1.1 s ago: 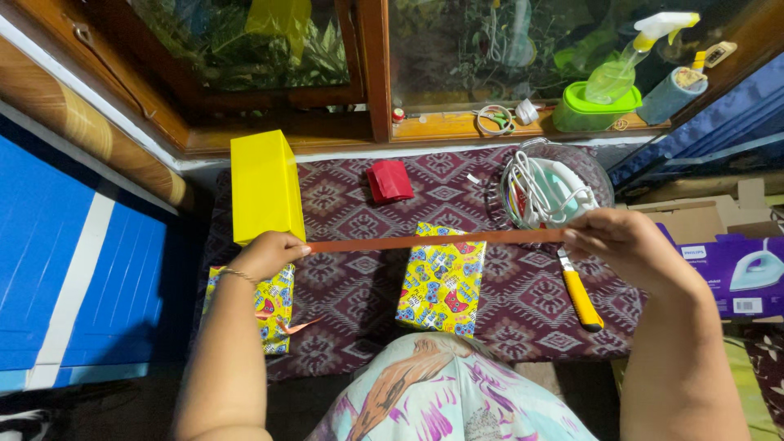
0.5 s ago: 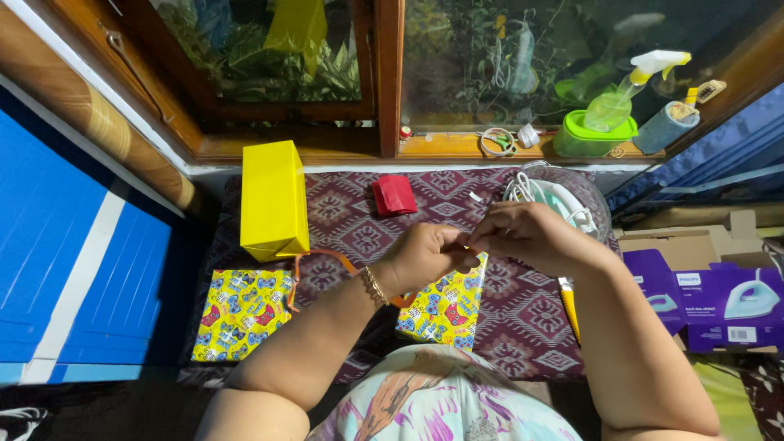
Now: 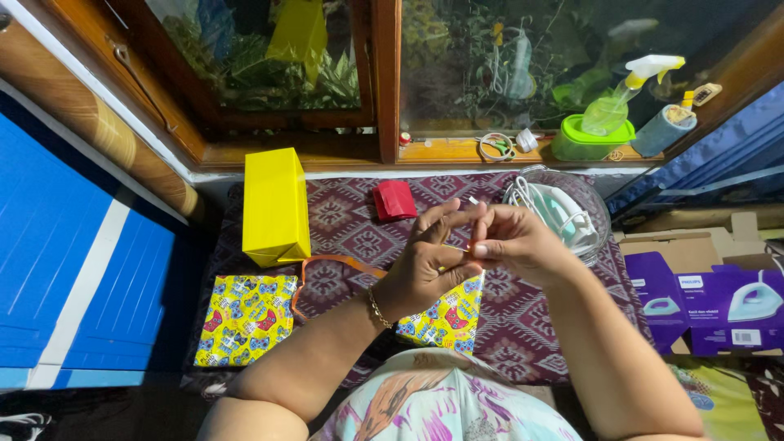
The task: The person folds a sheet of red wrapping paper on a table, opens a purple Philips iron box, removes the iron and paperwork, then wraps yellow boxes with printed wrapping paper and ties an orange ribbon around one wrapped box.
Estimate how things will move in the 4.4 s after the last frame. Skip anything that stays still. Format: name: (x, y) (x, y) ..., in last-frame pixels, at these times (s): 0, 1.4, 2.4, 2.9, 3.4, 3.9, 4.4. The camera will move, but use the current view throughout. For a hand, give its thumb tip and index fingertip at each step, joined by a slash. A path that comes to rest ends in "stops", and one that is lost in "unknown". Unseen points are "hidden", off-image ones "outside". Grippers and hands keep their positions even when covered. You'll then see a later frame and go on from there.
orange ribbon: (358, 265) (384, 267) (408, 261) (392, 268) (395, 263) (387, 259) (410, 257)
left hand: (478, 274)/(478, 267) (453, 307)/(450, 311) (445, 250)/(466, 251) (453, 253)/(470, 249) (451, 258)/(467, 246) (447, 249)/(459, 235) (459, 286)/(473, 292)
right hand: (480, 244)/(483, 239) (469, 287)/(465, 283) (461, 279)/(461, 268) (468, 271)/(455, 264) (462, 280)/(460, 270) (457, 296)/(451, 301) (482, 284)/(469, 262)

